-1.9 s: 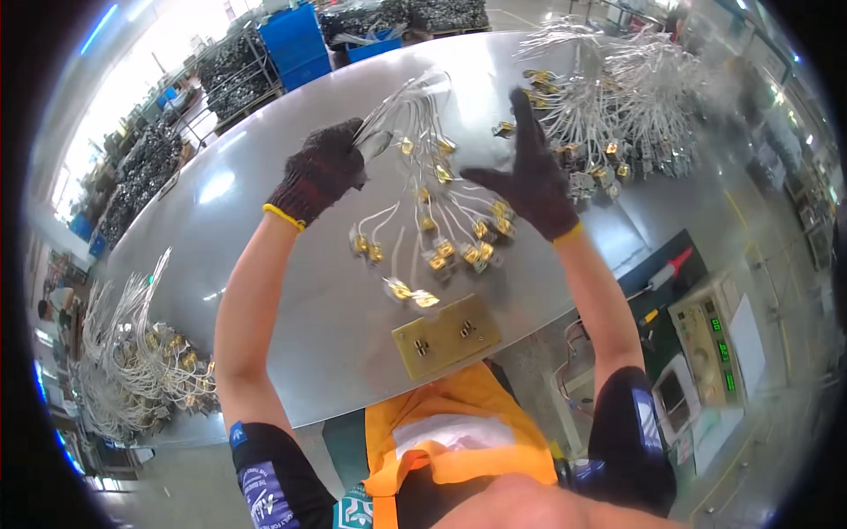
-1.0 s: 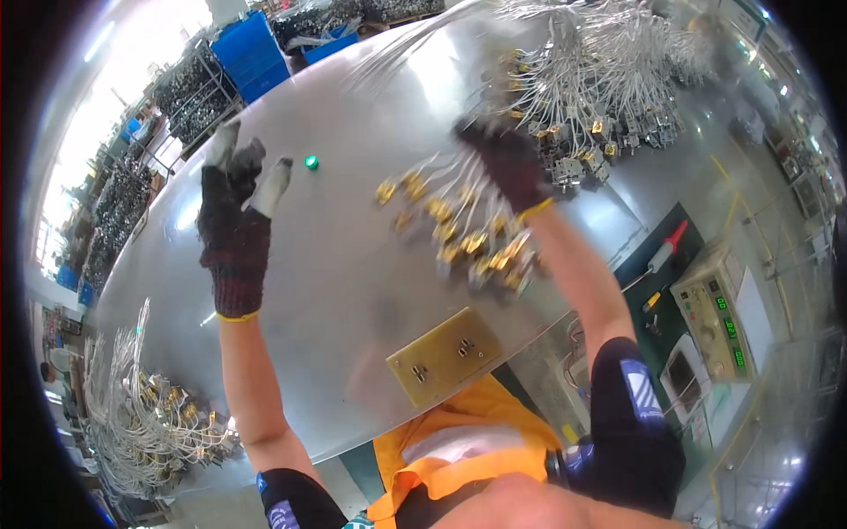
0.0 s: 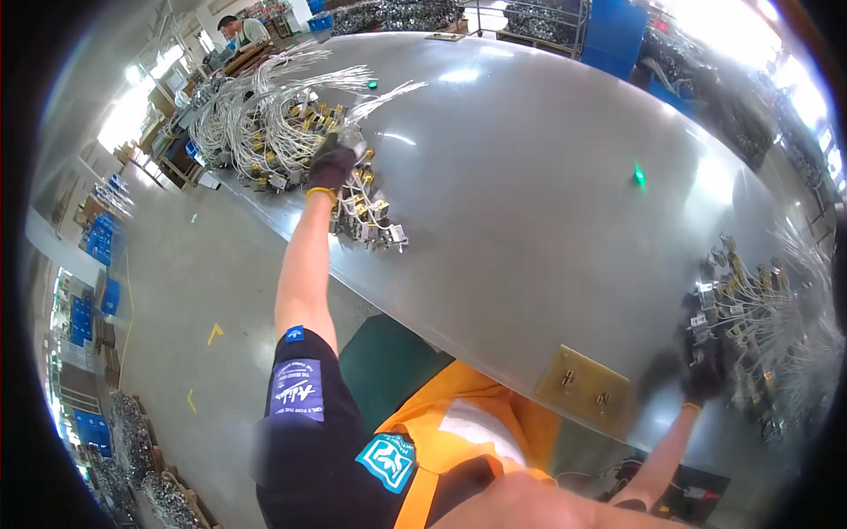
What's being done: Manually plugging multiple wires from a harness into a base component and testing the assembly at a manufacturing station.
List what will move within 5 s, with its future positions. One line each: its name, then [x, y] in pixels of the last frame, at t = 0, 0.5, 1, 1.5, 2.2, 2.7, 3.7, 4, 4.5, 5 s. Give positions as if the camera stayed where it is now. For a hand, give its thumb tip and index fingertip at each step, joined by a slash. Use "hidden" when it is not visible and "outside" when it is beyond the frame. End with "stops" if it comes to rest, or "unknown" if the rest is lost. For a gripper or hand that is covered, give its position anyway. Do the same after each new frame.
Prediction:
tied bundle of wired metal thermostats: [357, 179] [484, 259] [516, 277] [568, 276] [543, 337] [522, 329] [520, 264] [520, 249] [560, 239] [584, 275]
left hand: [356, 151]/[341, 146] [468, 270]/[462, 235] [537, 315]/[555, 287] [603, 336]/[605, 332] [568, 375]/[584, 376] [527, 392]/[532, 393] [568, 305]/[576, 287] [575, 287]/[580, 269] [640, 252]/[638, 226] [589, 394]/[618, 366]
right hand: [707, 344]/[714, 334] [539, 207]/[515, 203] [475, 247]/[471, 232] [710, 271]/[703, 265] [714, 424]/[711, 417] [570, 307]/[573, 303] [721, 310]/[726, 303] [673, 396]/[686, 386] [661, 498]/[664, 501] [667, 496]/[669, 481]

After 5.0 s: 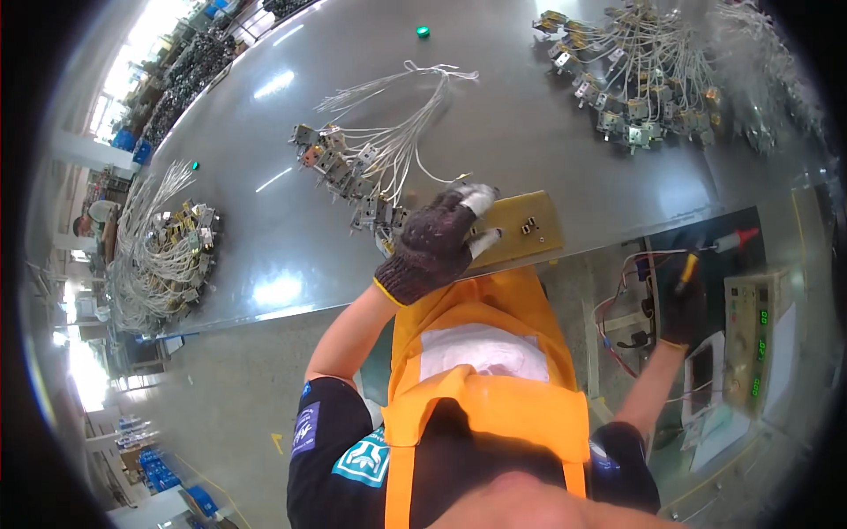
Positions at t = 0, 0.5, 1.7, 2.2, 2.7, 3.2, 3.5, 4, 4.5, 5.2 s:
tied bundle of wired metal thermostats: [377, 152] [380, 154] [387, 156] [389, 158] [389, 157] [392, 157] [389, 153] [381, 150] [390, 151] [397, 152]
small yellow-handled screwdriver: [687, 271] [528, 230] hidden [517, 226] [521, 234] [507, 241] [492, 256] [467, 281] [537, 204] [507, 240]
left hand: [493, 237]/[489, 191] [473, 211]/[461, 179] [467, 267]/[451, 230] [473, 240]/[461, 204] [506, 239]/[482, 204] [505, 238]/[498, 208] [509, 232]/[501, 210] [391, 235]/[359, 203] [474, 251]/[465, 215] [505, 242]/[493, 205]
right hand: [697, 265]/[688, 250] [518, 204]/[505, 201] [455, 100]/[456, 107] [514, 232]/[512, 221] [521, 249]/[517, 223] [508, 251]/[505, 238] [512, 248]/[512, 239] [469, 284]/[455, 245] [518, 211]/[520, 183] [509, 257]/[509, 236]

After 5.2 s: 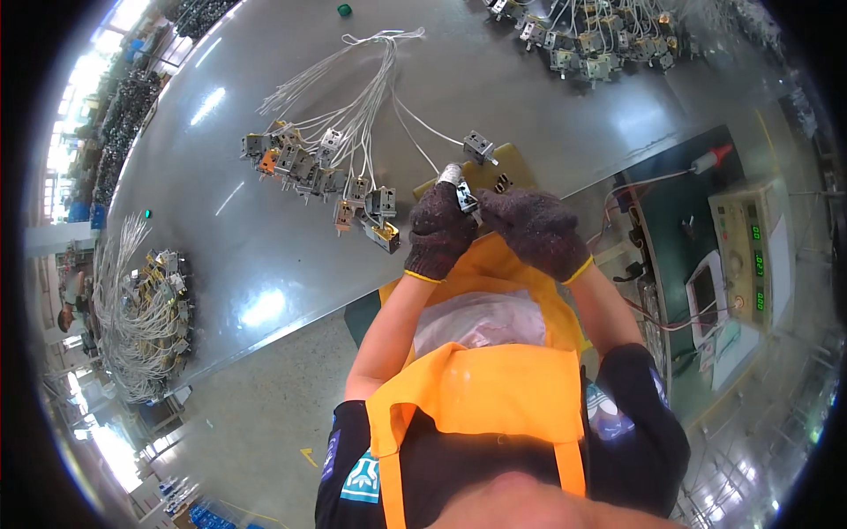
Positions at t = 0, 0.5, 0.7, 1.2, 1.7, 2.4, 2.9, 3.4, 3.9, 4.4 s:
small yellow-handled screwdriver: [482, 202] hidden hidden hidden [489, 198] [487, 184] [527, 161] [492, 188] hidden hidden
left hand: [480, 204]/[459, 169] [480, 202]/[464, 171] [484, 199]/[467, 173] [485, 194]/[469, 174] [392, 225]/[379, 176] [380, 198]/[354, 149] [440, 204]/[419, 177] [464, 201]/[437, 172] [478, 204]/[463, 177] [481, 200]/[466, 174]
right hand: [489, 220]/[483, 197] [489, 214]/[480, 194] [489, 215]/[489, 207] [485, 210]/[486, 206] [459, 231]/[452, 210] [473, 192]/[472, 166] [509, 170]/[506, 154] [498, 199]/[489, 175] [486, 214]/[487, 210] [485, 209]/[485, 203]

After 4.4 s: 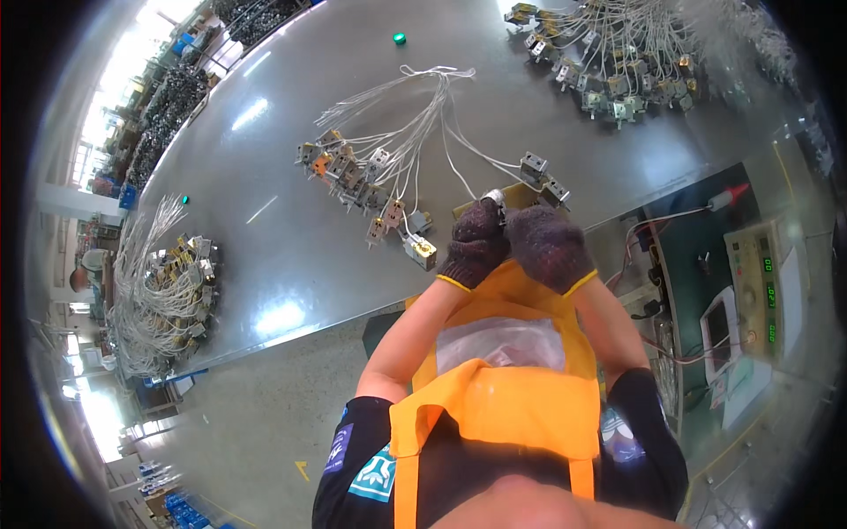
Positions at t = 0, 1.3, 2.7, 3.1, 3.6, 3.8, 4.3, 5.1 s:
tied bundle of wired metal thermostats: [394, 152] [413, 154] [412, 152] [410, 148] [412, 148] [416, 145] stops
small yellow-handled screwdriver: hidden [545, 195] [501, 214] [480, 216] [469, 218] [488, 229] [548, 193] hidden
left hand: [513, 225]/[502, 200] [496, 225]/[473, 194] [436, 234]/[424, 211] [453, 228]/[435, 205] [448, 217]/[435, 198] [459, 215]/[437, 185] [487, 218]/[469, 190] [516, 226]/[499, 195]
right hand: [517, 231]/[517, 227] [543, 203]/[533, 190] [479, 231]/[484, 189] [467, 227]/[466, 196] [455, 224]/[454, 206] [476, 236]/[470, 216] [536, 188]/[529, 172] [514, 236]/[517, 235]

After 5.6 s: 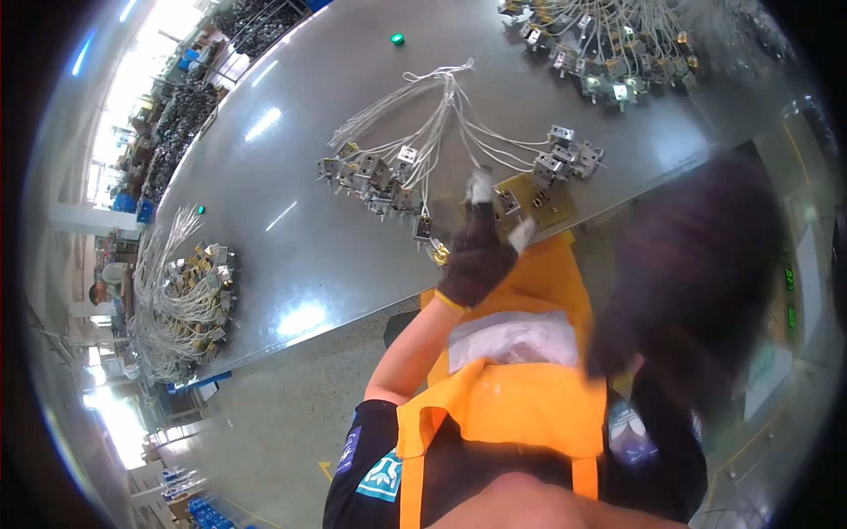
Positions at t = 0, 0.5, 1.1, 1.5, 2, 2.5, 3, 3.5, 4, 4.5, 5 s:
tied bundle of wired metal thermostats: [421, 145] [427, 144] [425, 140] [420, 124] [428, 126] [429, 131] [430, 123] [431, 123] [449, 116] [436, 123] [432, 118]
small yellow-handled screwdriver: hidden hidden [497, 242] [534, 187] [521, 182] hidden hidden hidden [476, 266] [512, 199] [512, 202]
left hand: [514, 229]/[488, 184] [452, 272]/[444, 238] [467, 256]/[456, 230] [485, 223]/[457, 191] [500, 215]/[476, 187] [521, 224]/[505, 192] [525, 223]/[510, 200] [524, 219]/[509, 194] [465, 144]/[428, 92] [393, 129]/[385, 119] [346, 112]/[343, 91]
right hand: [557, 307]/[533, 271] [532, 313]/[519, 290] [498, 258]/[485, 233] [522, 200]/[517, 173] [524, 192]/[514, 180] [520, 226]/[521, 224] [518, 225]/[520, 223] [516, 223]/[519, 222] [480, 270]/[466, 247] [502, 208]/[502, 171] [502, 212]/[503, 173]

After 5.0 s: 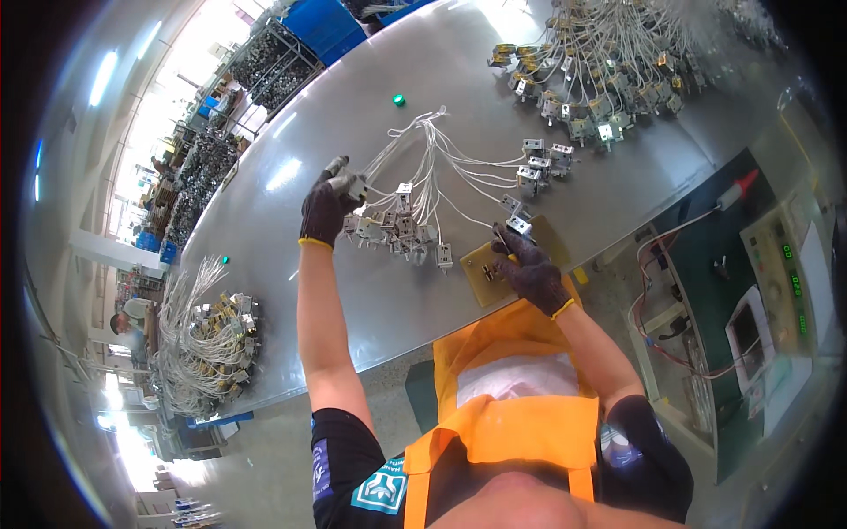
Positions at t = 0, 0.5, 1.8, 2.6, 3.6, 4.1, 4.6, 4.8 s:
tied bundle of wired metal thermostats: [426, 183] [434, 181] [435, 199] [436, 194] [444, 198] stops
small yellow-handled screwdriver: [510, 254] [535, 237] hidden [517, 292] [532, 249] [534, 261] [536, 275] [484, 302]
left hand: [350, 179]/[349, 158] [494, 241]/[473, 211] [519, 274]/[500, 245] [475, 286]/[465, 252] [509, 268]/[482, 242] [520, 268]/[506, 253] [492, 269]/[465, 236] [458, 212]/[431, 184]
right hand: [500, 264]/[499, 227] [526, 237]/[526, 214] [519, 283]/[519, 278] [495, 297]/[483, 271] [537, 260]/[531, 243] [515, 278]/[517, 276] [514, 285]/[505, 262] [481, 312]/[472, 296]

